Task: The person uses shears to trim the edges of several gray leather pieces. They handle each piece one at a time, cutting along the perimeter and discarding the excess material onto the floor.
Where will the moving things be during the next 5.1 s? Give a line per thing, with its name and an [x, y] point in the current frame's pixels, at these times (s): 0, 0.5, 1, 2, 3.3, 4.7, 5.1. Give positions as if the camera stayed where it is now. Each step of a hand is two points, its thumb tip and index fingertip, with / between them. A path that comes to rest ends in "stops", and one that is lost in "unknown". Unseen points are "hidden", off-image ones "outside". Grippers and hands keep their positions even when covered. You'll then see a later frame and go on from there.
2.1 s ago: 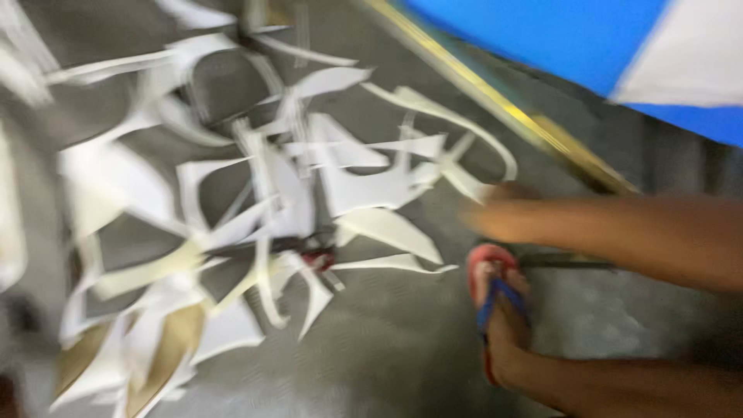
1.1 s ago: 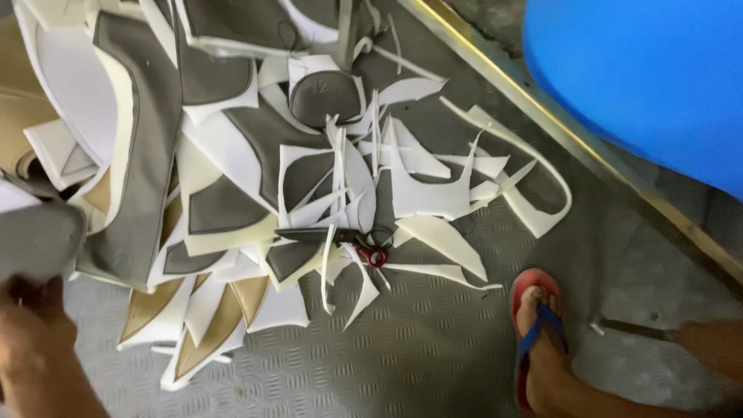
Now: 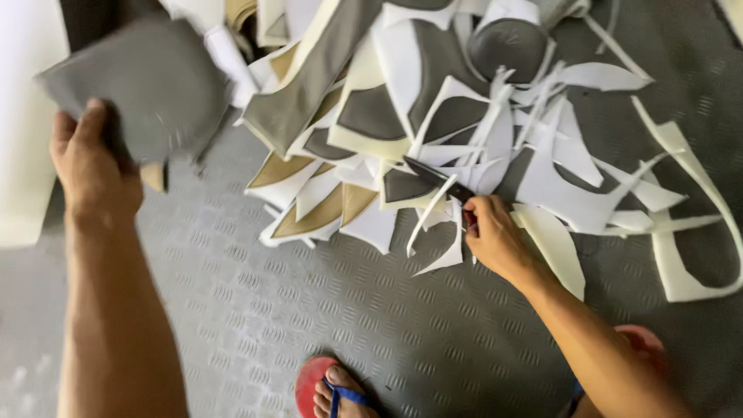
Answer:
red-handled shears: [455, 189] [456, 198] [557, 210] [553, 167] [473, 193] [474, 198] [478, 202]
gray rounded leather piece marked 2K: [142, 87] [159, 54] stops
small gray leather piece marked 3R: [507, 46] [507, 46] [507, 46] [481, 36] [363, 93] [366, 97] [364, 103]
left hand: [113, 105]/[115, 95] [403, 106]/[387, 69] [411, 97]/[425, 80] [512, 40]/[501, 39] [403, 109]/[375, 85] [412, 120]/[397, 95] [407, 129]/[394, 103]
right hand: [471, 226]/[473, 208] [476, 231]/[485, 204] [567, 258]/[554, 240] [521, 203]/[532, 184] [486, 258]/[453, 214] [486, 261]/[463, 224] [496, 265]/[466, 227]

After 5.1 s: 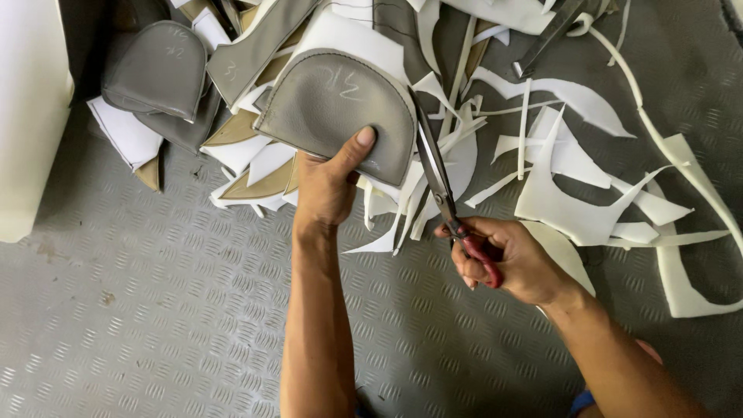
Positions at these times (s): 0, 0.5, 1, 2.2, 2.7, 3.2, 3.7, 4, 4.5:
red-handled shears: [448, 209] [449, 211] [451, 212] [463, 178] [460, 196] [464, 198] [460, 206] [461, 208] [550, 167]
small gray leather piece marked 3R: [340, 113] [346, 128] [354, 138] [396, 155] [392, 138] [393, 136] [381, 147] [374, 159] [494, 174]
left hand: [369, 136]/[360, 110] [376, 157]/[368, 130] [377, 172]/[370, 128] [403, 173]/[403, 140] [397, 157]/[394, 117] [391, 158]/[388, 112] [373, 169]/[382, 122] [369, 188]/[381, 141] [376, 184]/[460, 148]
right hand: [465, 273]/[440, 235] [470, 269]/[442, 236] [472, 270]/[444, 242] [472, 240]/[446, 209] [501, 262]/[441, 227] [512, 266]/[448, 232] [519, 279]/[451, 247] [492, 270]/[452, 243] [522, 175]/[523, 144]

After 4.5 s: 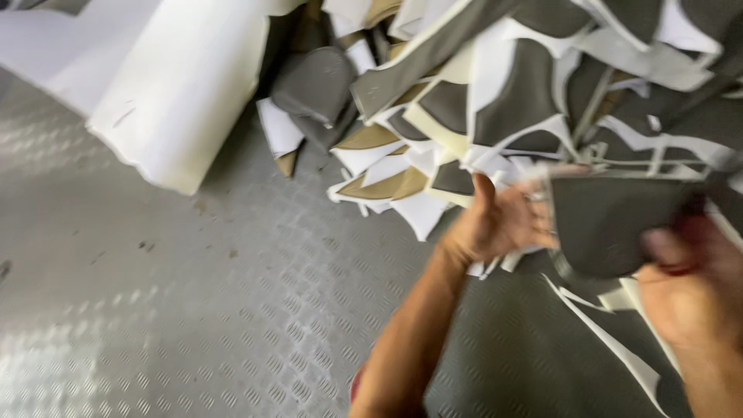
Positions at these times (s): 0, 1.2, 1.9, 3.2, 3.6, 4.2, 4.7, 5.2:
red-handled shears: [687, 226] [587, 214] [564, 243] [549, 252] [556, 250] [584, 222] [601, 213] [614, 210]
small gray leather piece marked 3R: [615, 221] [506, 163] [447, 122] [473, 162] [492, 188] [480, 218] [273, 97] [273, 97]
left hand: [502, 199]/[589, 185] [529, 181]/[533, 172] [458, 153]/[466, 130] [472, 200]/[483, 172] [483, 223]/[499, 195] [455, 235]/[472, 214] [427, 149]/[422, 140] [577, 55]/[557, 5]
right hand: [651, 228]/[658, 198] [595, 280]/[544, 238] [618, 314]/[541, 277] [579, 319]/[528, 283] [591, 312]/[529, 278] [596, 294]/[559, 269] [605, 276]/[565, 243] [604, 261]/[574, 241]

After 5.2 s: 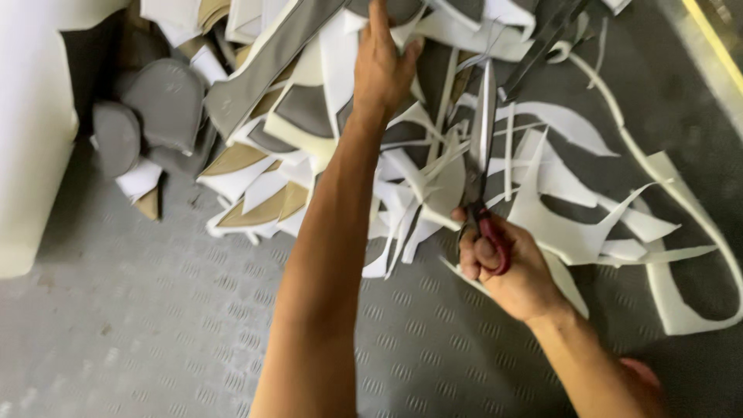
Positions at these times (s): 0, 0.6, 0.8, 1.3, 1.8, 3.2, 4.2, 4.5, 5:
red-handled shears: [478, 186] [490, 183] [498, 172] [458, 165] [442, 202] [414, 242] [438, 225] stops
large gray leather piece marked 2K BIG: [460, 9] outside [386, 8] [367, 184] [287, 119] [250, 121] [336, 128] [335, 130] [332, 143]
left hand: [414, 40]/outside outside [349, 44]/[344, 33] [320, 236]/[332, 204] [331, 177]/[326, 150] [317, 159]/[304, 135] [367, 192]/[361, 167] [362, 194]/[362, 180] [351, 204]/[351, 184]
right hand: [480, 238]/[456, 222] [483, 234]/[469, 215] [484, 226]/[473, 204] [432, 220]/[447, 211] [447, 270]/[417, 227] [442, 323]/[398, 272] [446, 294]/[411, 253] [452, 294]/[413, 254] [466, 298]/[415, 261]

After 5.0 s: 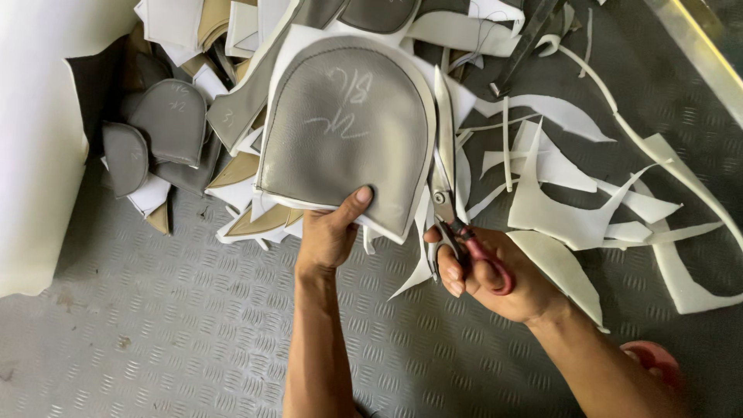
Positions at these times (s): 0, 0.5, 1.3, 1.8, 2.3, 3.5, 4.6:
red-handled shears: [445, 202] [450, 206] [448, 222] [449, 222] [446, 224] [438, 212] [458, 206]
large gray leather piece marked 2K BIG: [346, 130] [341, 145] [331, 164] [332, 175] [332, 179] [318, 109] [375, 143]
left hand: [364, 192]/[363, 175] [346, 202]/[344, 185] [325, 212]/[328, 182] [307, 203]/[315, 178] [268, 187]/[300, 163] [341, 164]/[326, 143] [377, 199]/[373, 172]
right hand: [482, 267]/[429, 241] [492, 269]/[437, 245] [499, 286]/[443, 259] [483, 282]/[447, 258] [489, 285]/[446, 259] [447, 270]/[427, 245] [479, 256]/[440, 237]

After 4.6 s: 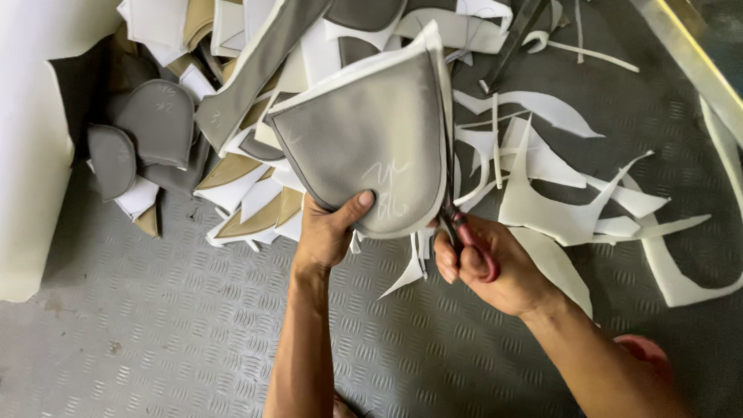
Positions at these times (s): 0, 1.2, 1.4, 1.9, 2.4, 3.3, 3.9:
red-handled shears: [449, 203] [437, 221] [433, 230] [431, 233] [429, 233] [428, 223] [531, 148]
large gray leather piece marked 2K BIG: [366, 142] [266, 125] [279, 144] [288, 151] [319, 177] [356, 235] [432, 188]
left hand: [368, 198]/[364, 171] [231, 140]/[220, 95] [241, 151]/[240, 117] [253, 160]/[255, 121] [287, 181]/[294, 155] [333, 224]/[354, 183] [302, 216]/[366, 153]
right hand: [470, 253]/[432, 235] [490, 280]/[431, 251] [478, 289]/[429, 256] [461, 286]/[432, 260] [462, 288]/[421, 260] [460, 279]/[432, 264] [485, 184]/[491, 167]

